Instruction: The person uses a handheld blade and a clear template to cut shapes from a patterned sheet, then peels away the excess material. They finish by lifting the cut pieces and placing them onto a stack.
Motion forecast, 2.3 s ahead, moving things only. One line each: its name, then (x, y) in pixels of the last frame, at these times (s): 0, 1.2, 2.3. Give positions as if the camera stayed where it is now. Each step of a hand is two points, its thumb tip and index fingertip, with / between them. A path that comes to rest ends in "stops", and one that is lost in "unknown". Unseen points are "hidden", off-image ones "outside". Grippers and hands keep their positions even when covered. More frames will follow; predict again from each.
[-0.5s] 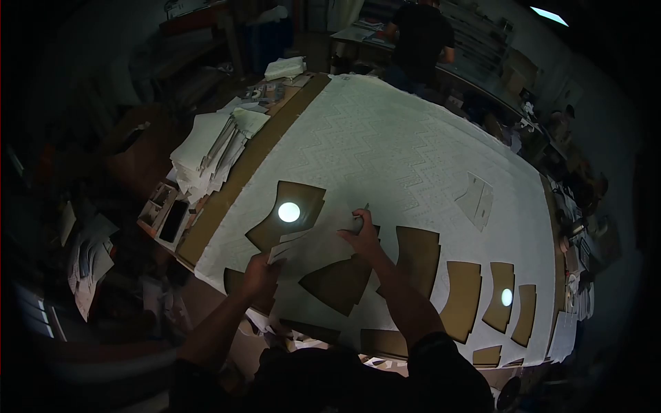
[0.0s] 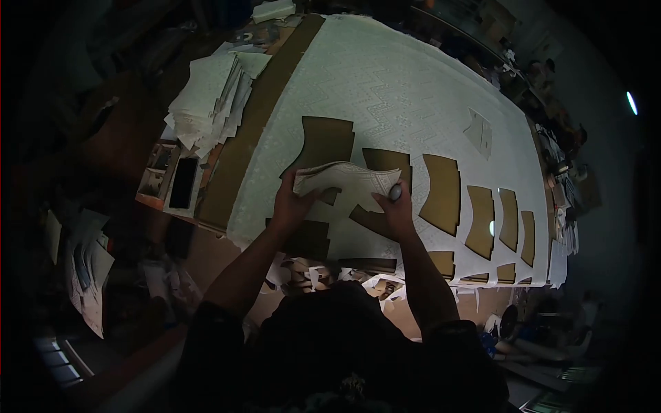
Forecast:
bunch of white cut patterned pieces: (346, 186) (299, 168) (213, 88)
handheld cutting blade: (396, 191) (353, 139) (403, 245)
left hand: (319, 191)/(305, 169) (269, 173)/(267, 167) (242, 149)/(240, 137)
right hand: (374, 192)/(387, 180) (337, 147)/(348, 131) (388, 249)/(396, 242)

